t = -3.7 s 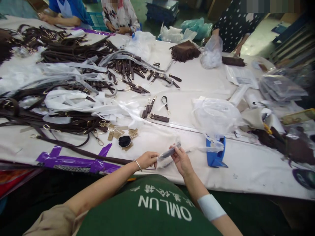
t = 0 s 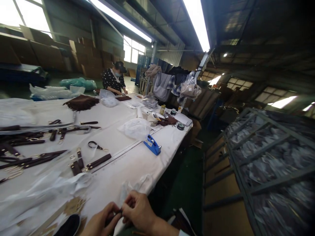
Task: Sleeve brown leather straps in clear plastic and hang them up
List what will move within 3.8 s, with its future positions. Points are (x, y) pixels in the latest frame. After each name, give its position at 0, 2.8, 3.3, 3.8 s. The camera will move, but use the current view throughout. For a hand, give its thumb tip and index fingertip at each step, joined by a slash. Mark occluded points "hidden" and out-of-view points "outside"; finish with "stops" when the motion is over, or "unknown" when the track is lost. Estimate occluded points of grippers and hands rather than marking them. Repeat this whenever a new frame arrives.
brown leather strap with metal clasp: (117, 215) (199, 75) (268, 92) (245, 80)
long clear plastic sleeve: (133, 191) (203, 145) (221, 124) (217, 125)
right hand: (119, 209)/(122, 208) (207, 136)/(207, 137) (245, 102)/(243, 103) (227, 107)/(226, 109)

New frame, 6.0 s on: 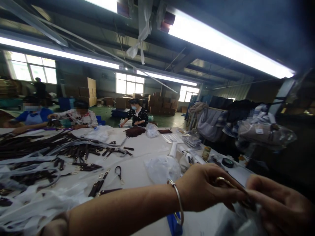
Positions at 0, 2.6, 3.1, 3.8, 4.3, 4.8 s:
left hand: (250, 197)/(241, 194) outside outside outside outside outside

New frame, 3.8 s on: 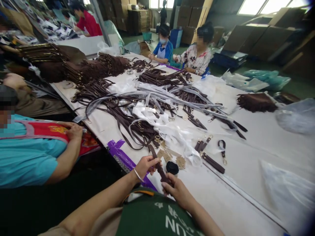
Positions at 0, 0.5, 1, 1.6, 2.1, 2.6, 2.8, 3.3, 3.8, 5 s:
brown leather strap with metal clasp: (158, 167) (143, 174) (150, 167) (148, 176) (154, 171) (153, 170) (153, 171) (153, 178) (152, 182) (146, 164)
left hand: (159, 160)/(160, 164) (154, 137)/(150, 138) (154, 163)/(158, 163) (145, 183)/(146, 186) (156, 179)/(153, 182) (155, 169)/(158, 173) (153, 173)/(156, 178) (154, 177)/(153, 181) (154, 180)/(152, 185) (158, 154)/(158, 158)
right hand: (163, 185)/(162, 183) (154, 181)/(151, 182) (156, 173)/(157, 170) (154, 175)/(152, 175) (173, 163)/(168, 161) (159, 165)/(159, 165) (161, 167)/(160, 166) (161, 174)/(161, 171) (156, 181)/(157, 175) (173, 167)/(172, 165)

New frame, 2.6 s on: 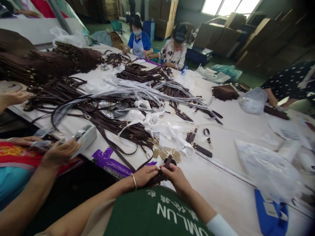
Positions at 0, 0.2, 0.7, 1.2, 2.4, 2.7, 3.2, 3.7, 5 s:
brown leather strap with metal clasp: (157, 176) (158, 176) (159, 184) (159, 188) (148, 171) (150, 161) (149, 156) (161, 165) (204, 199)
long clear plastic sleeve: hidden hidden hidden hidden hidden hidden (170, 129) (179, 149) (230, 201)
left hand: (160, 173)/(162, 176) (159, 179)/(161, 182) (161, 182)/(159, 186) (162, 186)/(159, 191) (158, 157)/(158, 161) (158, 152)/(158, 153) (154, 140)/(155, 141) (177, 150)/(175, 158) (236, 198)/(222, 196)
right hand: (164, 169)/(162, 168) (166, 170)/(164, 169) (167, 178)/(165, 173) (164, 186)/(163, 179) (172, 164)/(171, 163) (173, 164)/(170, 165) (170, 136)/(170, 136) (184, 156)/(185, 162) (239, 197)/(227, 197)

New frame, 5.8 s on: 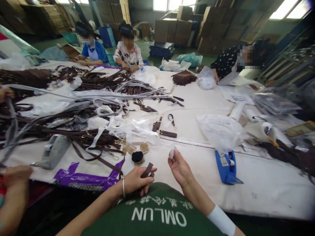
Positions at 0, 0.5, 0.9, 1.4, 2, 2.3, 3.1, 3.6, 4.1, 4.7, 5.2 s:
brown leather strap with metal clasp: (138, 180) (134, 179) (134, 178) (131, 181) (134, 180) (136, 176) (137, 173) (138, 171) (132, 175) (127, 186) (130, 186)
long clear plastic sleeve: (172, 154) (162, 160) (158, 161) (167, 159) (165, 161) (159, 156) (163, 145) (166, 151) (153, 159) (153, 160) (155, 158)
left hand: (154, 179)/(156, 170) (157, 162)/(157, 163) (157, 163)/(153, 166) (147, 171)/(152, 163) (150, 175)/(156, 165) (154, 164)/(153, 152) (147, 160)/(149, 157) (151, 155)/(155, 158) (154, 165)/(151, 169) (151, 175)/(153, 182) (156, 178)/(155, 186)
right hand: (175, 151)/(176, 150) (167, 156)/(166, 155) (162, 158)/(161, 158) (167, 153)/(167, 156) (168, 153)/(167, 156) (159, 159)/(157, 160) (170, 152)/(170, 149) (167, 149)/(166, 154) (156, 158)/(153, 159) (157, 159)/(157, 161) (160, 157)/(158, 159)

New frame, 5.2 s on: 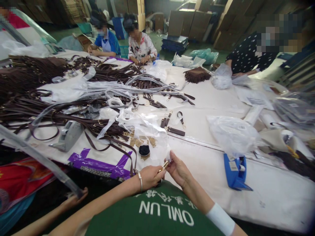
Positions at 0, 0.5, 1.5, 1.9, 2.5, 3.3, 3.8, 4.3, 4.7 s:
brown leather strap with metal clasp: (140, 176) (142, 173) (138, 160) (140, 157) (139, 156) (159, 157) (150, 159) (144, 160) (139, 158)
long clear plastic sleeve: (166, 153) (168, 149) (172, 143) (171, 141) (178, 141) (221, 166) (197, 169) (182, 177) (176, 174)
left hand: (167, 172)/(164, 180) (164, 168)/(167, 169) (162, 155)/(164, 158) (167, 149)/(169, 154) (168, 150)/(170, 155) (208, 173)/(207, 178) (180, 179)/(179, 181) (175, 181)/(180, 172) (163, 182)/(173, 170)
right hand: (171, 152)/(169, 154) (173, 152)/(171, 155) (176, 144)/(175, 147) (177, 142)/(174, 144) (178, 146)/(178, 146) (221, 169)/(219, 169) (197, 172)/(194, 173) (178, 181)/(175, 180) (177, 179)/(175, 178)

